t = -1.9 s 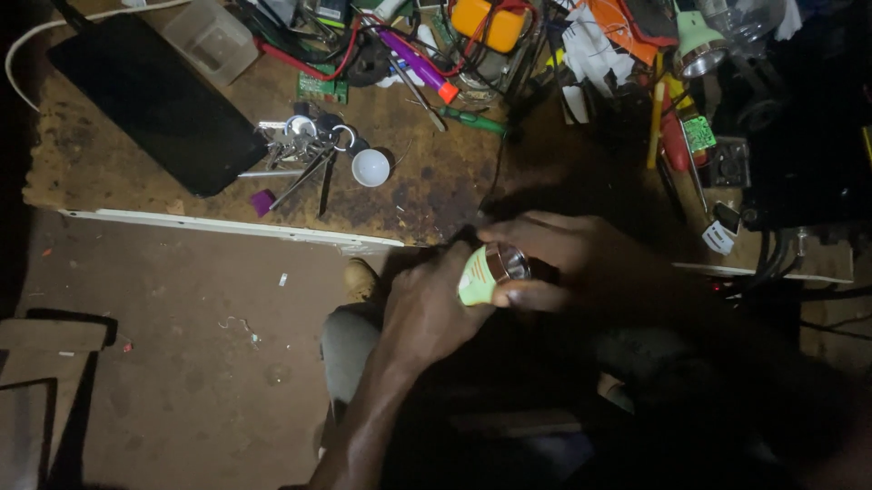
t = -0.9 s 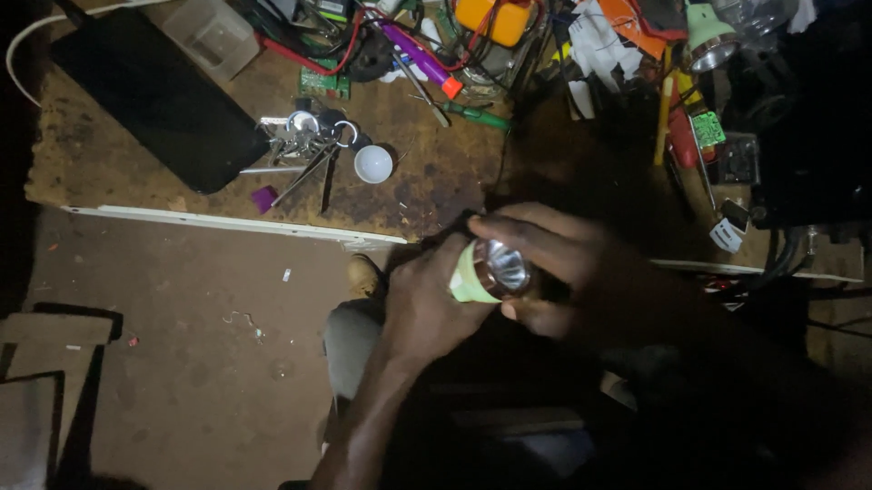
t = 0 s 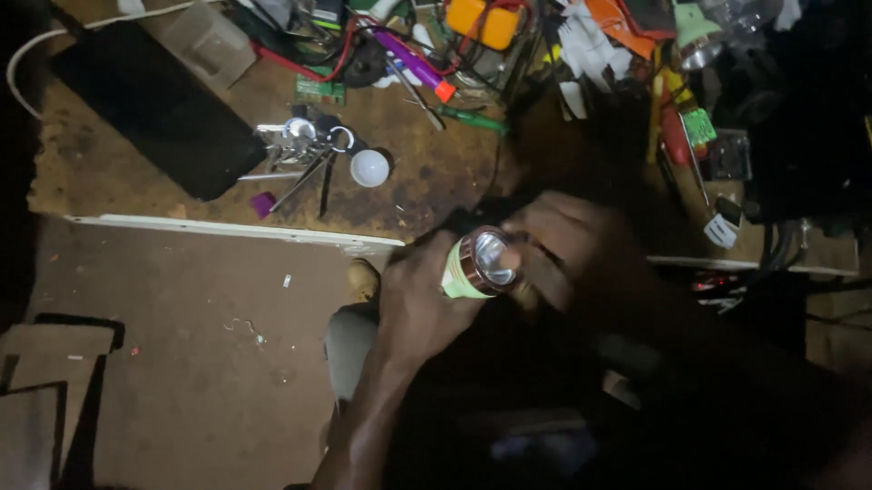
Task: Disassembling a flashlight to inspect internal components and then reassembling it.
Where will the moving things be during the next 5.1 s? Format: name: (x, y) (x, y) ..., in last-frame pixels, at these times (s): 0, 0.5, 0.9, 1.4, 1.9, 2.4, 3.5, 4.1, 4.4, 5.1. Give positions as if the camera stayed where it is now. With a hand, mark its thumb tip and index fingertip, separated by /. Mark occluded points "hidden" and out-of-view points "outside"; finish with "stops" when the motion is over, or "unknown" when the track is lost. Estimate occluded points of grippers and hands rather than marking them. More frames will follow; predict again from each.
light green flashlight: (473, 267) (475, 272) (481, 288) (480, 303) (470, 279) (478, 319) (446, 257) (414, 232) (418, 228) (423, 289)
white plastic dome cap: (369, 167) (369, 167) (369, 167) (369, 167) (369, 167) (369, 167) (369, 167) (369, 167) (382, 178) (488, 220)
left hand: (486, 270)/(460, 266) (481, 279)/(454, 267) (506, 291)/(479, 272) (504, 326)/(493, 293) (470, 271)/(464, 254) (514, 345)/(516, 317) (473, 261)/(451, 245) (436, 251)/(405, 192) (435, 250)/(406, 194) (472, 313)/(479, 250)
right hand: (492, 286)/(499, 235) (478, 319)/(485, 232) (492, 328)/(478, 250) (478, 347)/(490, 279) (466, 288)/(496, 259) (470, 367)/(508, 293) (449, 279)/(442, 205) (457, 251)/(464, 234) (463, 253)/(469, 239) (478, 242)/(460, 192)

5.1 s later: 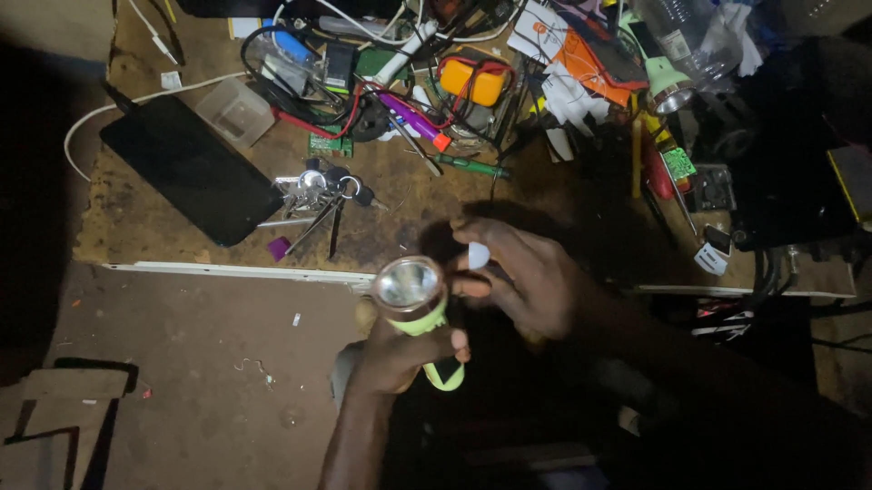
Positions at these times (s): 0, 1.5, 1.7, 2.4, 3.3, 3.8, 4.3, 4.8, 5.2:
light green flashlight: (422, 320) (382, 313) (416, 316) (356, 296) (354, 292) (351, 298) (351, 309) (348, 303) (356, 305)
white plastic dome cap: (477, 255) (480, 262) (480, 259) (475, 281) (444, 319) (432, 327) (432, 334) (438, 331) (425, 352)
left hand: (469, 340)/(473, 281) (426, 327)/(427, 295) (463, 332)/(452, 303) (315, 275)/(371, 259) (301, 271)/(368, 267) (308, 279)/(345, 285) (316, 289)/(342, 296) (297, 284)/(344, 281) (335, 283)/(359, 277)
right hand: (470, 274)/(452, 230) (495, 287)/(459, 239) (493, 274)/(464, 235) (484, 313)/(453, 255) (435, 344)/(434, 290) (412, 351)/(427, 299) (417, 351)/(429, 306) (421, 354)/(415, 326) (436, 342)/(448, 342)

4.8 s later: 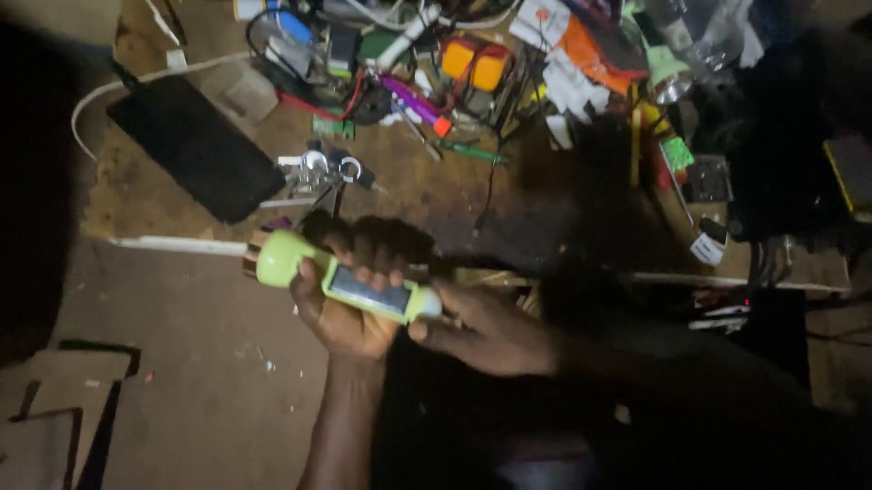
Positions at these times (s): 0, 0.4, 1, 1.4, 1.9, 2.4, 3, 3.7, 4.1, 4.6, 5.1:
light green flashlight: (343, 278) (351, 279) (351, 276) (365, 267) (351, 275) (344, 280) (345, 280) (392, 262) (423, 278) stops
white plastic dome cap: (429, 302) (417, 325) (434, 319) (433, 318) (418, 341) (419, 335) (418, 342) (436, 338) (433, 356) (440, 355) (440, 356)
left hand: (294, 258)/(340, 256) (332, 257)/(354, 252) (343, 268)/(374, 237) (361, 250)/(371, 229) (346, 278)/(364, 262) (347, 288)/(349, 254) (357, 287)/(358, 253) (352, 238)/(411, 238) (421, 245)/(422, 232) (428, 253)/(429, 233) (426, 242)/(416, 214)
right hand: (413, 326)/(408, 300) (428, 316)/(440, 317) (411, 340)/(428, 300) (418, 336)/(438, 303) (417, 352)/(415, 326) (416, 338)/(412, 331) (421, 343)/(418, 325) (419, 353)/(431, 299) (443, 351)/(446, 308) (438, 321)/(431, 285) (435, 321)/(430, 284)

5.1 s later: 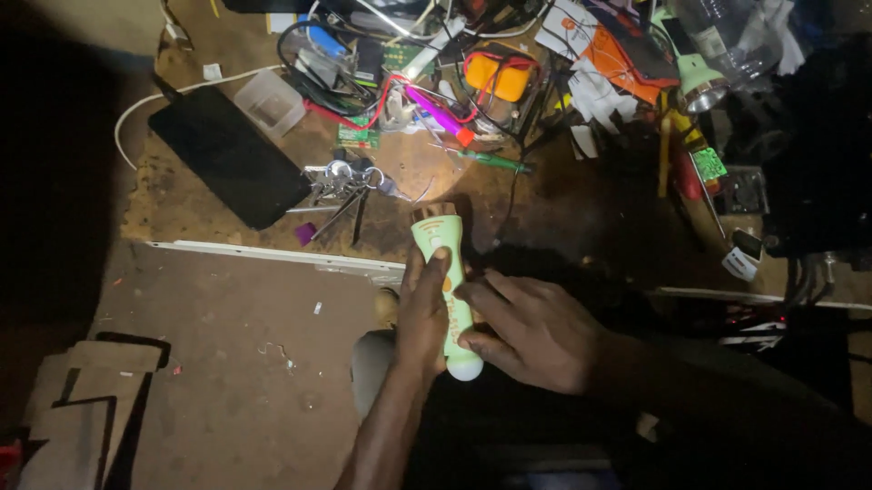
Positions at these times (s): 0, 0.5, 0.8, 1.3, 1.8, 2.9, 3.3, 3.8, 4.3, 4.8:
white plastic dome cap: (465, 369) (467, 369) (469, 369) (471, 367) (466, 369) (467, 375) (462, 386) stops
thin black charging cable: (504, 229) (504, 229) (504, 229) (504, 229) (504, 229) (502, 229) (494, 243) (491, 272) (485, 278) (481, 279)
left hand: (452, 254)/(442, 225) (423, 252)/(446, 244) (437, 249)/(450, 228) (446, 249)/(450, 225) (448, 255)/(458, 234) (434, 247)/(468, 273) (426, 259)/(456, 272) (405, 259)/(480, 250) (411, 267)/(483, 262) (409, 266)/(481, 255)
right hand: (461, 334)/(456, 296) (462, 338)/(453, 301) (463, 338)/(454, 300) (466, 336)/(458, 295) (462, 335)/(467, 306) (504, 236)/(498, 229) (499, 246)/(488, 236) (489, 277)/(499, 273) (480, 278)/(493, 270) (492, 281)/(482, 269)

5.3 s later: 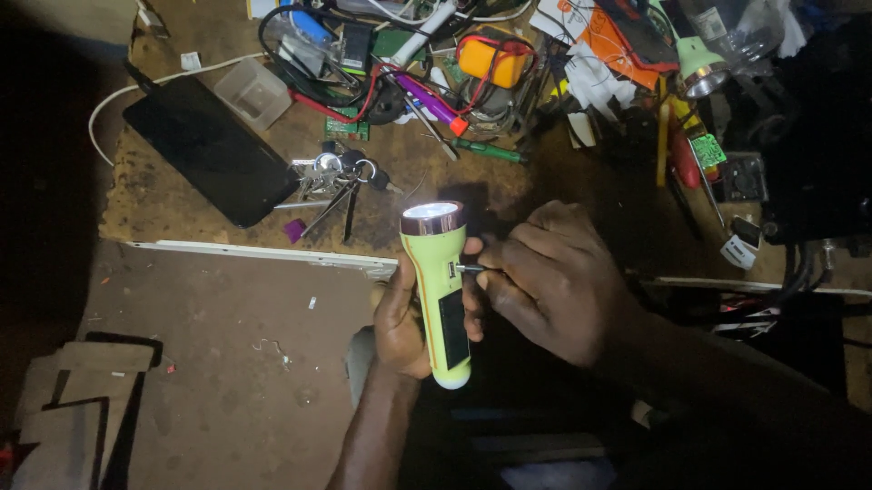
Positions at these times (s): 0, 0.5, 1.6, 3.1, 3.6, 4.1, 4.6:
left hand: (402, 258)/(479, 244) (417, 260)/(474, 253) (419, 255)/(482, 253) (383, 258)/(459, 261) (388, 262)/(468, 268) (397, 269)/(470, 296) (429, 268)/(472, 274)
right hand: (487, 272)/(492, 265) (492, 270)/(503, 263) (489, 263)/(504, 268) (479, 268)/(478, 246) (465, 272)/(465, 255) (461, 276)/(466, 265) (474, 272)/(487, 278)

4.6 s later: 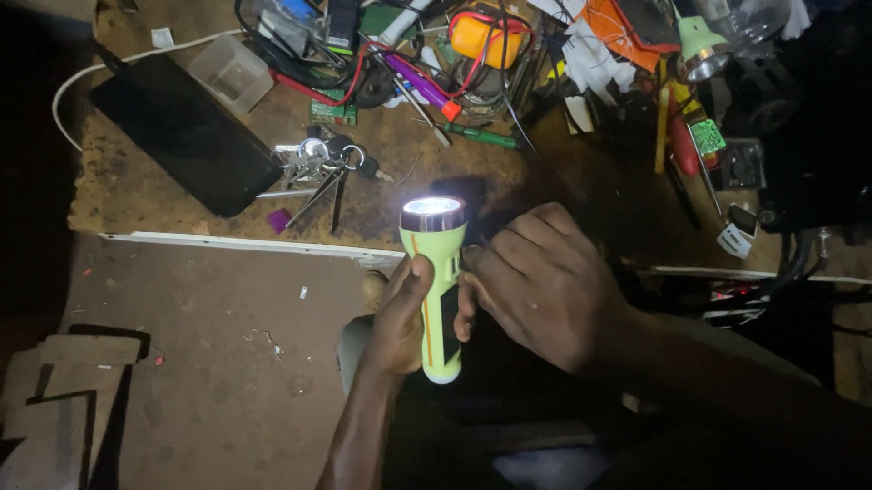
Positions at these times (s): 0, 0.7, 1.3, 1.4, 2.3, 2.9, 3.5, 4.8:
light green flashlight: (436, 287) (436, 283) (423, 282) (427, 282) (418, 286) (414, 297) (428, 294) (433, 282)
white plastic dome cap: (441, 376) (446, 369) (440, 369) (442, 369) (437, 378) (421, 395) (433, 386) (445, 369)
thin black charging cable: (463, 267) (462, 258) (449, 253) (450, 253) (459, 256) (448, 263) (453, 271) (457, 256)
left hand: (422, 263)/(466, 267) (416, 257)/(461, 264) (397, 253)/(454, 266) (402, 253)/(456, 267) (373, 253)/(462, 237) (374, 250)/(463, 250) (388, 263)/(469, 255) (417, 258)/(453, 242)
right hand: (469, 266)/(483, 273) (471, 260)/(472, 251) (465, 265)/(458, 236) (460, 262)/(458, 241) (472, 263)/(471, 246) (473, 270)/(453, 249) (462, 281)/(465, 266) (462, 263)/(461, 250)

